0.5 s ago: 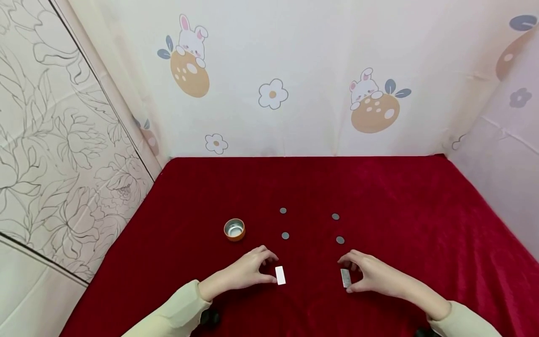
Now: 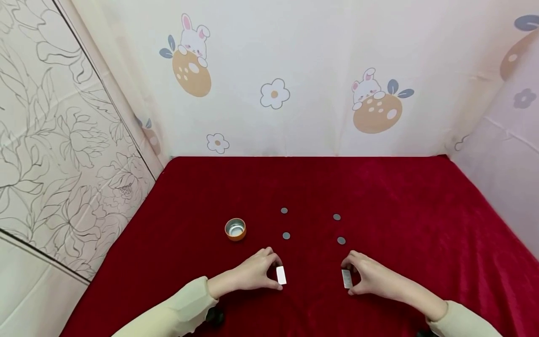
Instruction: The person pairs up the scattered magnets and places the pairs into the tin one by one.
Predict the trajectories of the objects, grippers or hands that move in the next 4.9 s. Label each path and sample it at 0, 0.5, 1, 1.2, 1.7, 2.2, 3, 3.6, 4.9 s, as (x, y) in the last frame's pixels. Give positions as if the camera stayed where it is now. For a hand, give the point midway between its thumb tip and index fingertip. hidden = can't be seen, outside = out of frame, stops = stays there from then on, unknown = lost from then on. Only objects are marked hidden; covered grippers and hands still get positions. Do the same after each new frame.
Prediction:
silver rectangular magnet: (281, 275) (282, 276) (286, 275) (288, 275) (293, 277) (298, 277) (303, 277) (299, 277) (264, 240)
silver rectangular magnet: (347, 278) (347, 279) (341, 278) (337, 278) (327, 277) (320, 277) (311, 277) (307, 275) (272, 239)
left hand: (289, 280) (290, 280) (295, 278) (297, 279) (302, 280) (306, 281) (310, 281) (301, 272) (247, 232)
right hand: (354, 284) (357, 283) (351, 282) (347, 282) (337, 280) (329, 281) (321, 279) (314, 272) (281, 236)

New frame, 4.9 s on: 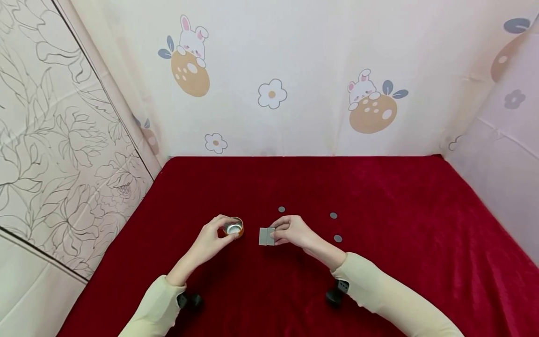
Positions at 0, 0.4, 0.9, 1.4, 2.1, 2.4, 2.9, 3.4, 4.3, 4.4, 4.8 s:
silver rectangular magnet: (263, 237) (252, 232) (242, 229) (236, 226) (231, 227) (231, 226) (233, 227) hidden hidden hidden hidden
silver rectangular magnet: (270, 236) (260, 232) (248, 230) (243, 226) (237, 226) (236, 226) (238, 225) hidden hidden hidden hidden
left hand: (246, 230) (238, 228) (238, 226) (240, 226) (240, 227) (240, 226) (240, 227) (240, 224) (267, 224) (270, 226) (281, 227)
right hand: (279, 233) (269, 228) (257, 226) (251, 223) (245, 222) (242, 222) (246, 221) (254, 226) (295, 228) (300, 228) (319, 230)

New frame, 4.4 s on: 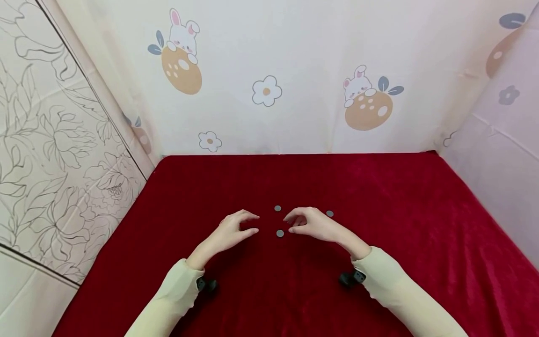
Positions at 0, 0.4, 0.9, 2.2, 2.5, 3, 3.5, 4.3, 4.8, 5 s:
dark round magnet: (280, 233) (280, 233) (280, 233) (280, 233) (281, 233) (288, 235) (293, 236) (298, 237) stops
dark round magnet: hidden hidden hidden (334, 237) (333, 236) (322, 235) (314, 235) (306, 237) stops
left hand: (266, 226) (277, 227) (286, 232) (291, 237) (292, 237) (298, 238) (303, 240) (309, 240) stops
right hand: (296, 228) (316, 229) (332, 232) (341, 240) (340, 239) (330, 238) (322, 238) (314, 240) stops

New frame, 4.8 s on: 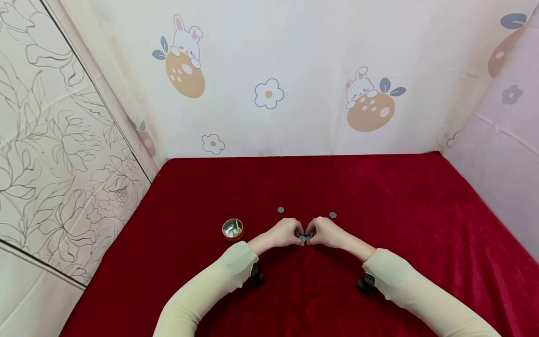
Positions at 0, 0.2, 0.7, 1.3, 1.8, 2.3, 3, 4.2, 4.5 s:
dark round magnet: (302, 239) (302, 239) (302, 239) (302, 239) (302, 239) (301, 240) (282, 231) (247, 226) (240, 227)
dark round magnet: (308, 238) (308, 238) (308, 238) (308, 238) (307, 239) (306, 238) (287, 230) (253, 225) (246, 225)
left hand: (312, 241) (312, 241) (300, 234) (274, 230) (255, 230) (242, 230) (237, 228) stops
right hand: (315, 240) (315, 240) (314, 239) (309, 241) (310, 241) (310, 241) (290, 235) (254, 229) (247, 230)

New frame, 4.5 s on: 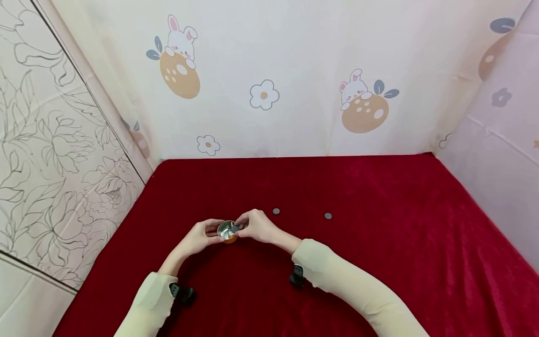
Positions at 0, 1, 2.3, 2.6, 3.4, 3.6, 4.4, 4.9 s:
dark round magnet: (241, 227) (230, 229) hidden hidden hidden hidden hidden hidden
left hand: (232, 231) (232, 231) (245, 215) (254, 211) (276, 208) (280, 208) (286, 211) (287, 212)
right hand: (242, 232) (232, 230) (275, 219) (290, 214) (324, 208) (330, 210) (335, 215) (336, 218)

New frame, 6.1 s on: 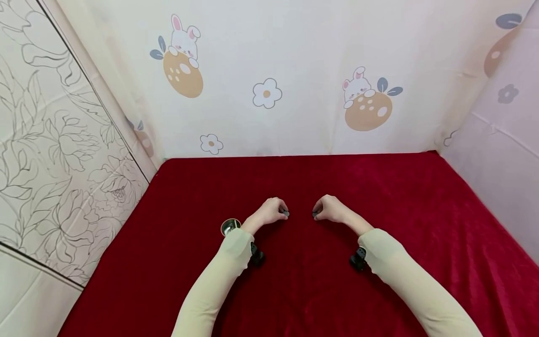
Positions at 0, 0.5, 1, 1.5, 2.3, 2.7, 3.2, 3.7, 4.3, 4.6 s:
dark round magnet: (286, 213) (293, 215) (294, 216) (295, 217) (294, 217) (293, 217) (292, 217) (278, 214) (262, 217) (253, 219)
dark round magnet: (315, 214) (307, 214) (302, 216) (301, 216) (299, 216) (298, 216) (297, 215) (283, 213) (266, 215) (257, 217)
left hand: (296, 215) (302, 216) (305, 217) (305, 217) (277, 215) (261, 217) (247, 221) (238, 226) (235, 228) (234, 229)
right hand: (323, 216) (315, 217) (310, 218) (309, 218) (302, 217) (302, 218) (300, 217) (287, 215) (269, 218) (261, 220)

